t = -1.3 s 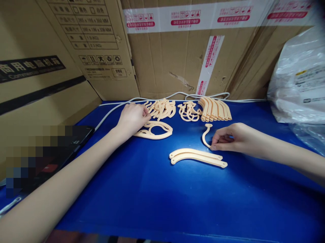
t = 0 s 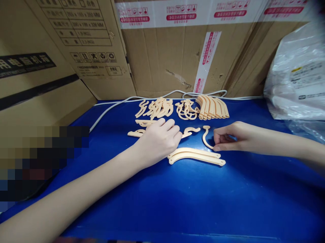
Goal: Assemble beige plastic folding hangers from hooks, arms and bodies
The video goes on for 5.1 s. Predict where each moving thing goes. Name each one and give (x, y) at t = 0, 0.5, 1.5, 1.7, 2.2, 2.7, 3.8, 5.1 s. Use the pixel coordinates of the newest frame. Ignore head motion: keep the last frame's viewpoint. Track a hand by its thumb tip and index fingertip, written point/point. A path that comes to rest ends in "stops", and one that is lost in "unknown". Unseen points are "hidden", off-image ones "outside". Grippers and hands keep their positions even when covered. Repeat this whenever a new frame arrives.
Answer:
beige plastic hanger hook: (204, 139) (204, 139) (204, 139) (204, 139) (205, 142) (205, 140) (212, 117) (201, 115)
beige curved hanger arm: (197, 157) (197, 157) (197, 157) (197, 157) (197, 157) (197, 157) (205, 158) (165, 134)
left hand: (177, 136)/(172, 139) (175, 142)/(174, 134) (176, 140)/(179, 139) (177, 142)/(180, 141) (180, 145)/(181, 139) (184, 148)/(183, 140) (188, 156)/(185, 156) (172, 113)/(174, 119)
right hand: (213, 150)/(223, 151) (207, 140)/(198, 135) (201, 145)/(190, 136) (205, 139)/(194, 132) (212, 132)/(204, 133) (214, 130)/(207, 130) (202, 132)/(201, 135) (192, 131)/(193, 136)

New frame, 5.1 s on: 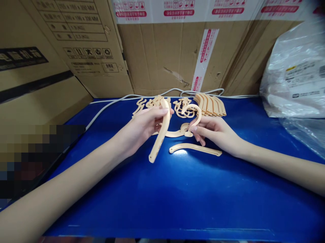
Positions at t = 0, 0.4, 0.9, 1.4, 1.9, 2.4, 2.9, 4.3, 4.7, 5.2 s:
beige curved hanger arm: (162, 132) (171, 140) (172, 142) (172, 137) (175, 135) (181, 136) (182, 137) stops
left hand: (170, 111)/(171, 116) (184, 144)/(170, 145) (184, 149)/(169, 148) (178, 140)/(173, 140) (179, 139)/(171, 143) (181, 141)/(178, 139) (182, 143)/(180, 137) (183, 142)/(180, 137) (179, 139)/(179, 136) (182, 143)/(182, 135)
right hand: (190, 129)/(191, 134) (194, 126)/(195, 131) (193, 126)/(194, 130) (194, 127)/(199, 124) (195, 126)/(195, 103) (194, 127)/(194, 106) (194, 127)/(192, 108) (195, 125)/(188, 109) (195, 125)/(191, 109) (194, 125)/(189, 108)

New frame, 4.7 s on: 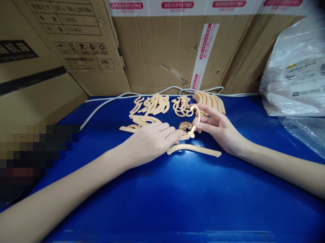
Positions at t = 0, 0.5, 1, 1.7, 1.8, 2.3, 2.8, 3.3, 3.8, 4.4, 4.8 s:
beige plastic hanger hook: (199, 114) (197, 115) (197, 120) (208, 108) (208, 109) (204, 112) (202, 112) (201, 112) (203, 112) (201, 112) (200, 112)
beige curved hanger arm: (183, 137) (182, 137) (170, 112) (180, 136) (181, 139) (176, 130) stops
beige curved hanger arm: (194, 148) (194, 148) (194, 148) (186, 144) (185, 143) (177, 147) stops
left hand: (177, 139)/(178, 136) (180, 143)/(181, 135) (169, 119)/(172, 114) (179, 150)/(177, 153) (177, 145)/(175, 147) (178, 135)/(172, 137) (179, 138)/(179, 135) (179, 137)/(183, 129) (176, 134)/(178, 130) (177, 136)/(179, 132) (177, 136)/(179, 132)
right hand: (194, 124)/(190, 107) (193, 124)/(187, 107) (191, 132)/(185, 113) (197, 118)/(201, 103) (197, 117)/(202, 103) (194, 121)/(195, 103) (194, 122)/(194, 104) (195, 121)/(193, 104) (195, 120)/(194, 104) (195, 121)/(193, 105) (194, 123)/(194, 107)

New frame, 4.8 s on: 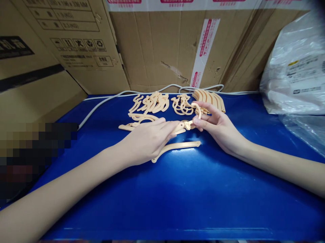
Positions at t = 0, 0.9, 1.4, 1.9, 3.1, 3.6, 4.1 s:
beige plastic hanger hook: (199, 110) (201, 111) (202, 111) (201, 112) (190, 98) (174, 101) (168, 106)
beige curved hanger arm: (177, 128) (177, 130) (177, 130) (178, 131) (160, 131) (151, 144) (147, 146)
beige curved hanger arm: (176, 146) (176, 146) (176, 146) (176, 146) (174, 146) (176, 144) (191, 133)
left hand: (176, 134)/(178, 131) (171, 135)/(176, 126) (166, 135)/(176, 125) (170, 137)/(178, 125) (179, 126)/(177, 129) (172, 125)/(171, 130) (172, 123)/(172, 123)
right hand: (193, 121)/(193, 105) (193, 122)/(194, 104) (194, 122)/(194, 103) (194, 121)/(192, 103) (184, 148)/(177, 139) (186, 142)/(174, 143) (192, 133)/(186, 132)

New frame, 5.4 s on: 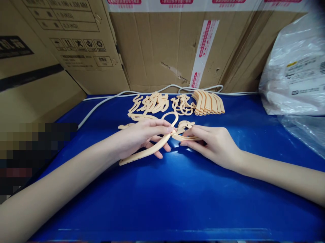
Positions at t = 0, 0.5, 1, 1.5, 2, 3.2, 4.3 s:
beige plastic hanger hook: (176, 116) (177, 114) (176, 112) (177, 114) (179, 116) (174, 116) (195, 120)
beige curved hanger arm: (148, 152) (148, 153) (148, 152) (152, 148) (155, 146) (161, 136) (192, 146)
beige curved hanger arm: (190, 139) (190, 140) (189, 142) (184, 142) (184, 141) (182, 117) (197, 114)
left hand: (178, 131)/(177, 132) (178, 134)/(175, 136) (177, 133)/(173, 135) (179, 135)/(176, 136) (176, 133)/(179, 137) (178, 139)/(167, 143) (181, 149)/(176, 146)
right hand: (184, 144)/(185, 141) (184, 145)/(188, 145) (184, 146)/(185, 146) (183, 145)/(185, 148) (184, 146)/(183, 147) (188, 134)/(179, 127) (198, 120)/(198, 116)

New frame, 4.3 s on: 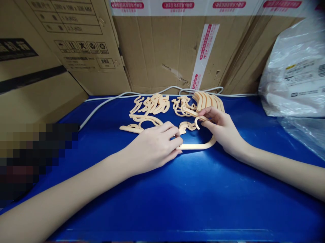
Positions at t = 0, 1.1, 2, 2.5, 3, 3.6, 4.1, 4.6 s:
beige plastic hanger hook: (197, 122) (192, 126) (191, 125) (189, 124) (197, 125) (199, 117) (196, 120) (197, 120)
beige curved hanger arm: (193, 146) (197, 144) (192, 145) (183, 145) (184, 146) (188, 135) (185, 136) (185, 136)
beige curved hanger arm: (198, 115) (194, 121) (195, 122) (194, 120) (203, 116) (205, 108) (199, 113) (202, 112)
small beige wavy clip piece: (182, 131) (182, 138) (172, 143) (170, 142) (169, 141) (172, 126) (174, 129) (173, 133)
left hand: (182, 150)/(177, 146) (180, 146)/(179, 138) (177, 147)/(174, 139) (174, 142)/(173, 140) (167, 126)/(170, 126) (174, 132)/(167, 131) (175, 132)/(167, 138) (176, 137)/(167, 141)
right hand: (199, 121)/(199, 117) (195, 122)/(192, 120) (182, 153)/(187, 144) (184, 148)/(188, 147) (187, 150)/(190, 148) (190, 139)/(183, 134) (187, 142)/(179, 133) (188, 141)/(180, 133)

